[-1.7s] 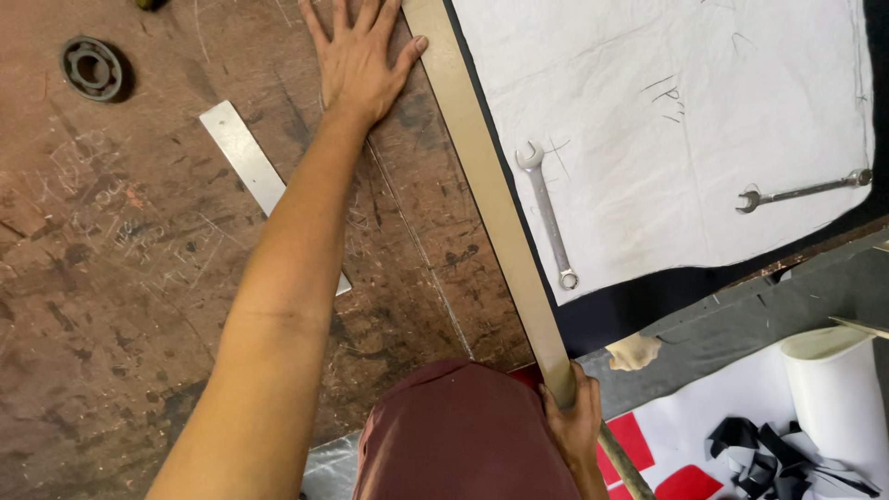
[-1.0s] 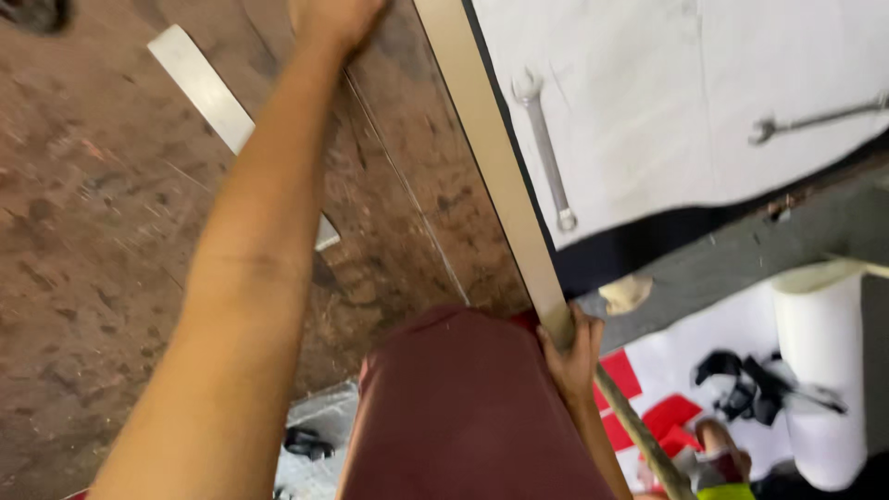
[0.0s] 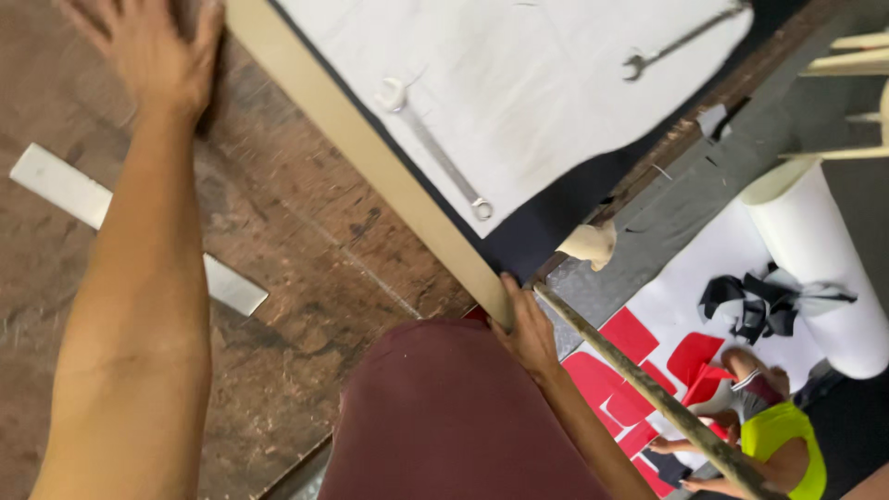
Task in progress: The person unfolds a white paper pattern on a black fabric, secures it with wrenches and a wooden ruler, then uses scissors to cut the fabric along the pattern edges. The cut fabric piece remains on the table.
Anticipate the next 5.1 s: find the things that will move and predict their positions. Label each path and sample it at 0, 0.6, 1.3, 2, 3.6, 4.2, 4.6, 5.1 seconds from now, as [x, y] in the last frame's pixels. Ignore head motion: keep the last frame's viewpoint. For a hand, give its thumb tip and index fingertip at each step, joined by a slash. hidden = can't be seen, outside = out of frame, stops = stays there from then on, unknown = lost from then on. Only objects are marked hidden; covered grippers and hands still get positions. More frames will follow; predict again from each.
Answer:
long wooden ruler: [364, 150] [431, 48] outside outside outside outside hidden hidden
black-handled scissors: hidden hidden hidden outside hidden [758, 10] [668, 164] [629, 174]
right hand: [489, 321]/[508, 273] [546, 337]/[579, 295] outside outside unknown

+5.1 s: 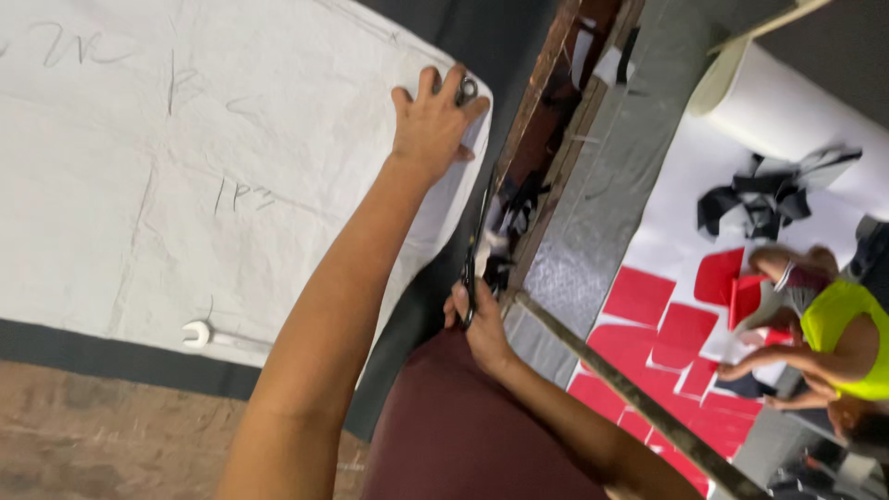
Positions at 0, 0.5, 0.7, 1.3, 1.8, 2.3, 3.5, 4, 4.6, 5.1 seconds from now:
black-handled scissors: [475, 250] [478, 247] [477, 248] [479, 244] [480, 244] [478, 237] [493, 221] [495, 214] [496, 204] [502, 194]
right hand: [461, 290]/[454, 296] [460, 287]/[456, 292] [458, 286]/[455, 292] [463, 283]/[460, 287] [462, 290]/[460, 290] [459, 285]/[458, 286] [476, 268]/[475, 273] [480, 261]/[478, 265] [484, 253]/[482, 256] [493, 244]/[489, 247]

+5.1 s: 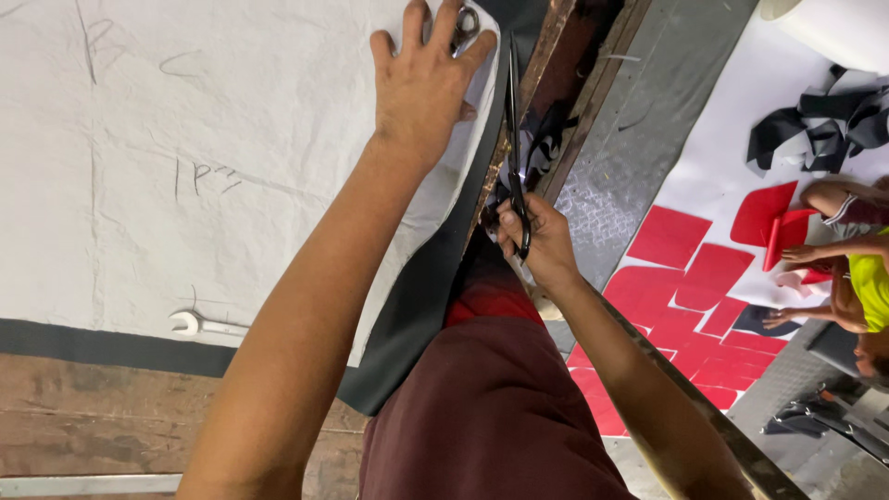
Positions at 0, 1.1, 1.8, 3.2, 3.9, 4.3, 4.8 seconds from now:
black-handled scissors: [515, 150] [546, 115] [559, 73] [518, 6] outside outside outside
left hand: [465, 109]/[489, 35] [459, 117]/[484, 36] [459, 114]/[483, 38] [463, 81]/[482, 29] [467, 89]/[481, 34] [471, 88]/[482, 33] [475, 88]/[484, 33]
right hand: [503, 210]/[499, 212] [562, 182]/[562, 177] [597, 138]/[595, 131] [579, 64]/[576, 58] [543, 34]/[543, 30] [512, 11]/[513, 5] outside

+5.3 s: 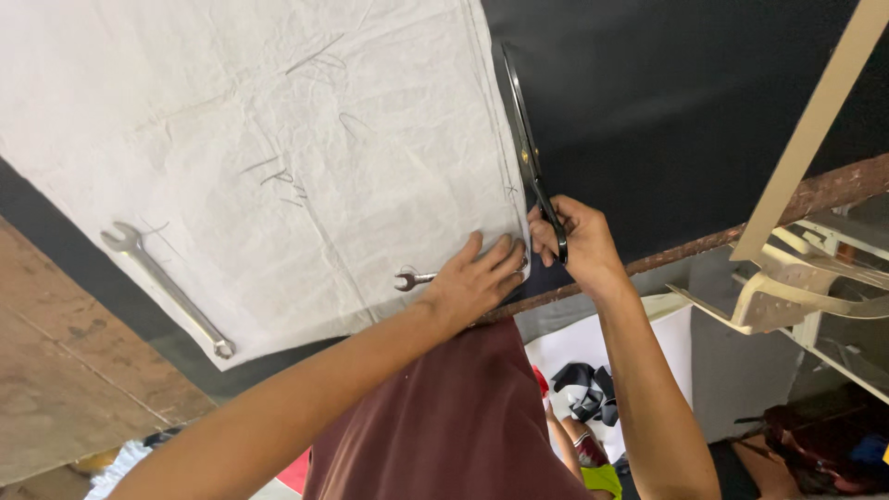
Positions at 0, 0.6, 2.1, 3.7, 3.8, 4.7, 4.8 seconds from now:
black-handled scissors: [531, 156] [521, 100] outside outside outside outside outside
left hand: [488, 290]/[519, 266] [488, 291]/[521, 263] outside unknown
right hand: [532, 224]/[530, 223] [519, 173]/[522, 178] [487, 42]/[492, 59] outside outside outside outside

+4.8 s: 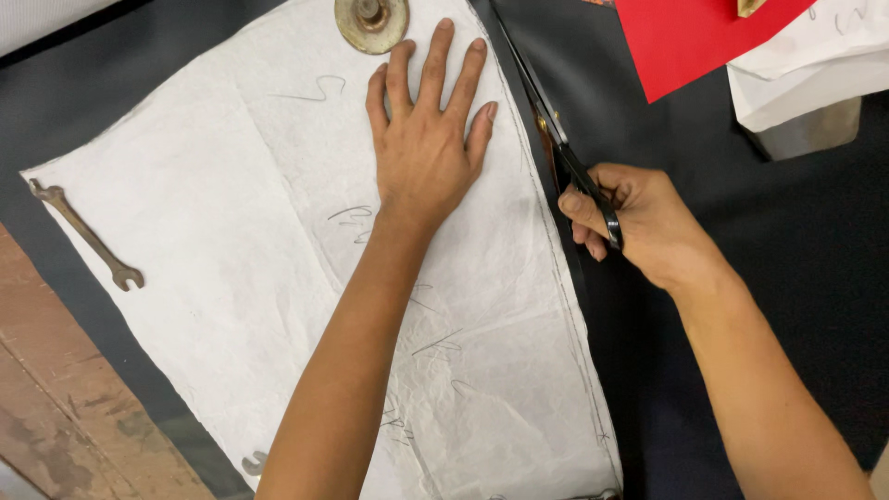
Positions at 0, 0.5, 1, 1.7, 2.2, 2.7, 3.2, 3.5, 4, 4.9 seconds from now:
black-handled scissors: [551, 128] [572, 96] [583, 49] outside outside outside outside outside outside outside
right hand: [560, 198]/[568, 213] [594, 161]/[606, 179] [629, 111]/[636, 123] [650, 42]/[670, 40] [648, 1]/outside outside outside outside outside outside

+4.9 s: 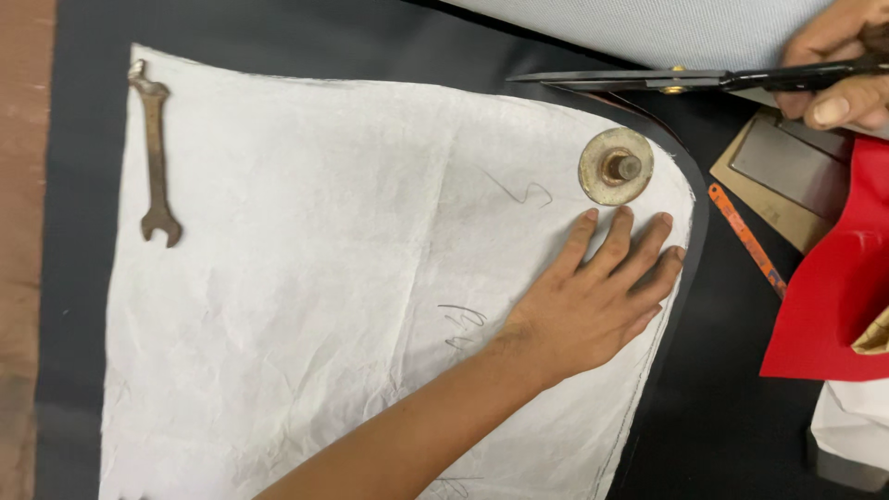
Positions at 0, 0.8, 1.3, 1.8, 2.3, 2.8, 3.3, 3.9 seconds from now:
black-handled scissors: [688, 81] [730, 90] [691, 67] [655, 62] [611, 50] [575, 43] [537, 48] [492, 54]
right hand: [787, 135]/[782, 110] [797, 127]/[780, 105] [765, 117]/[754, 93] [730, 108]/[722, 82] [695, 102]/[690, 76] [661, 117]/[659, 83] [628, 94]/[633, 67] [570, 117]/[587, 90]

